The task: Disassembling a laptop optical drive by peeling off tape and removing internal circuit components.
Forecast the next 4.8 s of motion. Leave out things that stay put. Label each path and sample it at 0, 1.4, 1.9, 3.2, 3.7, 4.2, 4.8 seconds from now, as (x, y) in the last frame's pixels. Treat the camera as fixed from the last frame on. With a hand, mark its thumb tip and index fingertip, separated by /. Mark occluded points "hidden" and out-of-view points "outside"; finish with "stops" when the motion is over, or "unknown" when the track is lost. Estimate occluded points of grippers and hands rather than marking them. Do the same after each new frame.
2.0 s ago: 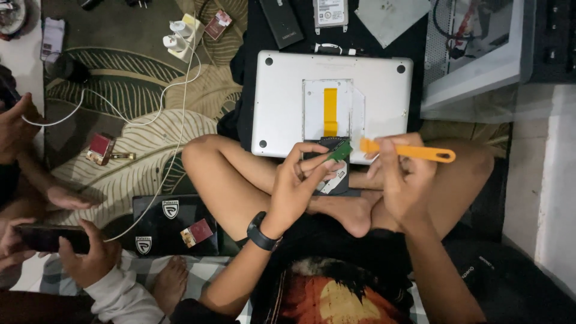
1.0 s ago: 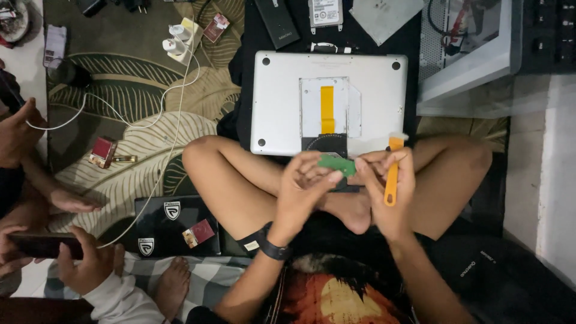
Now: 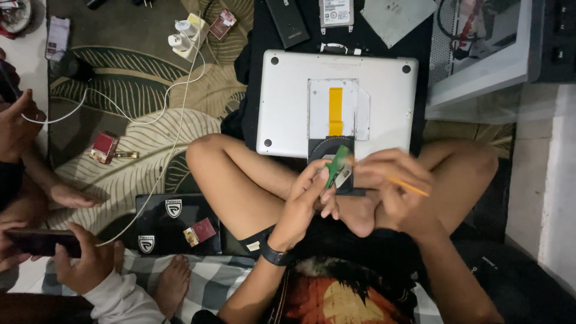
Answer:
small green circuit board: (337, 166) (314, 157) (317, 153) (321, 156) (335, 165) (333, 170) (318, 158)
orange-handled brush: (392, 179) (346, 193) (359, 178) (359, 184) (371, 175) (366, 177) (369, 187)
left hand: (322, 173)/(335, 163) (292, 150)/(334, 164) (301, 144)/(341, 153) (314, 153)/(325, 140) (326, 158)/(342, 167) (320, 157)/(345, 177) (311, 156)/(324, 168)
right hand: (375, 169)/(359, 169) (333, 184)/(322, 186) (349, 165)/(335, 167) (342, 169)/(331, 172) (361, 158)/(347, 159) (340, 165)/(337, 163) (357, 177)/(346, 179)

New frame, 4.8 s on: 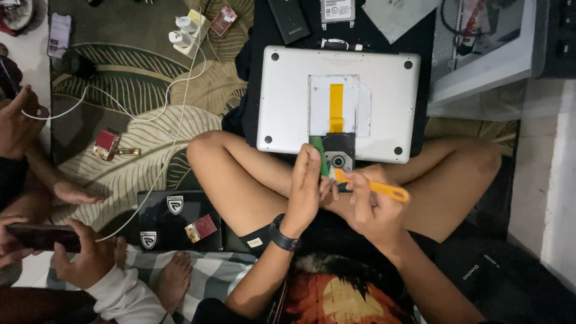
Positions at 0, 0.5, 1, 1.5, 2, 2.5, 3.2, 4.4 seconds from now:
small green circuit board: (319, 155) (343, 173) (342, 174) (330, 178) (315, 164) (324, 163) (326, 164) (329, 172)
orange-handled brush: (370, 185) (388, 168) (392, 167) (369, 178) (348, 198) (362, 181) (352, 200) (367, 173)
left hand: (312, 153)/(325, 165) (334, 166)/(346, 178) (331, 165)/(338, 180) (309, 157)/(345, 197) (290, 144)/(341, 150) (298, 146)/(335, 154) (308, 140)/(324, 149) (342, 178)/(344, 147)
right hand: (358, 174)/(347, 176) (380, 156)/(363, 158) (387, 155)/(368, 157) (351, 164)/(341, 166) (333, 186)/(329, 190) (347, 169)/(343, 170) (335, 187)/(333, 191) (352, 163)/(346, 165)

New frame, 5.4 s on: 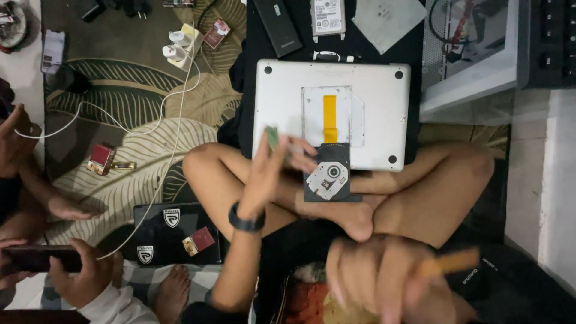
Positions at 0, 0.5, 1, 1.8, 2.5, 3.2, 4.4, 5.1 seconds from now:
small green circuit board: (273, 139) (276, 90) (273, 87) (299, 80) outside (312, 3) stops
orange-handled brush: (436, 265) hidden hidden (403, 129) (399, 129) (327, 95) (353, 87) (355, 123)
left hand: (283, 136)/(288, 135) (286, 101)/(288, 108) (287, 104)/(276, 90) (296, 98)/(294, 91) (339, 11)/outside (316, 132)/(293, 79) (319, 136)/(299, 86) (321, 134)/(310, 94)

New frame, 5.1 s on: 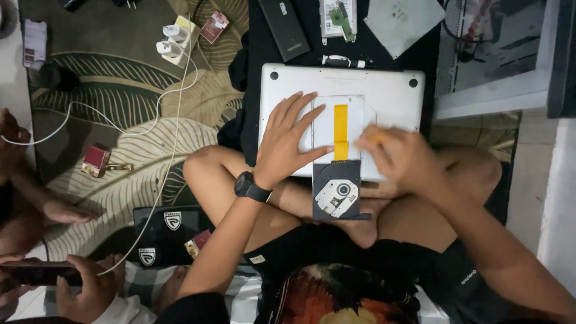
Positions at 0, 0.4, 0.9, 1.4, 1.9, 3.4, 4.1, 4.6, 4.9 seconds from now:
orange-handled brush: (372, 140) (371, 153) (371, 147) (377, 164) (372, 166) (371, 167) (367, 161) stops
right hand: (364, 142)/(365, 145) (363, 150)/(361, 151) (365, 143)/(367, 147) (365, 181)/(362, 149) (361, 182)/(358, 154) (361, 182)/(360, 161) (360, 182)/(361, 157) (360, 181)/(365, 165) (360, 181)/(365, 164)

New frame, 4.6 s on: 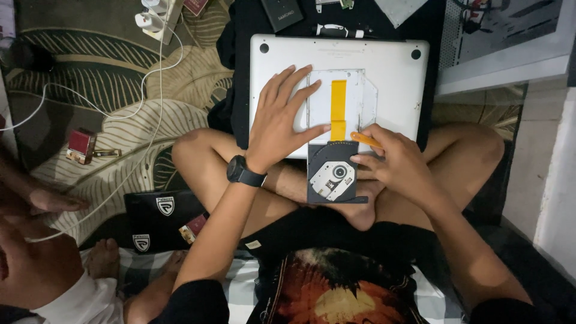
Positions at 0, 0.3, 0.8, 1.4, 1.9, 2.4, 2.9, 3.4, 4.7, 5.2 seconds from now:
orange-handled brush: (365, 140) (365, 137) (377, 121) (365, 101) (354, 114) (327, 69) (311, 97) (379, 71) (370, 124) (366, 94)
left hand: (332, 127)/(319, 83) (332, 127)/(319, 83) (332, 126)/(320, 82) (323, 120)/(314, 75) (322, 119)/(308, 68) (321, 121)/(301, 63) (322, 122)/(303, 63) (324, 120)/(312, 69) (326, 119)/(316, 77) (326, 118)/(317, 77)
right hand: (357, 160)/(362, 144) (357, 160)/(363, 143) (379, 129)/(369, 126) (363, 101)/(364, 106) (355, 110)/(366, 113) (322, 77)/(321, 84) (316, 96)/(315, 103) (369, 72)/(367, 74) (368, 120)/(374, 127) (361, 99)/(364, 100)

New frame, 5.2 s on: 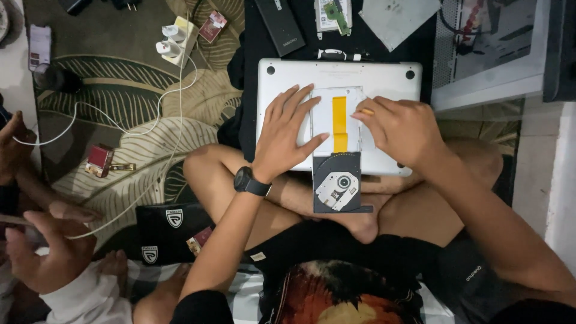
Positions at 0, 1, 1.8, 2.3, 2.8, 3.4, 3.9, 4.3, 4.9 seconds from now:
orange-handled brush: (364, 112) (334, 110) (333, 133) (341, 105) (329, 90) (344, 97) (377, 110) (376, 109) (394, 136)
left hand: (328, 134)/(319, 98) (310, 119)/(318, 95) (311, 118)/(316, 91) (311, 118)/(314, 89) (314, 121)/(303, 81) (315, 121)/(310, 87) (314, 121)/(317, 94) (316, 121)/(320, 99) (317, 122)/(320, 99)
right hand: (360, 117)/(363, 118) (327, 114)/(335, 125) (334, 131)/(331, 134) (339, 111)/(335, 109) (327, 95)/(325, 95) (346, 102)/(344, 101) (372, 113)/(373, 113) (370, 115)/(369, 114) (384, 140)/(388, 141)

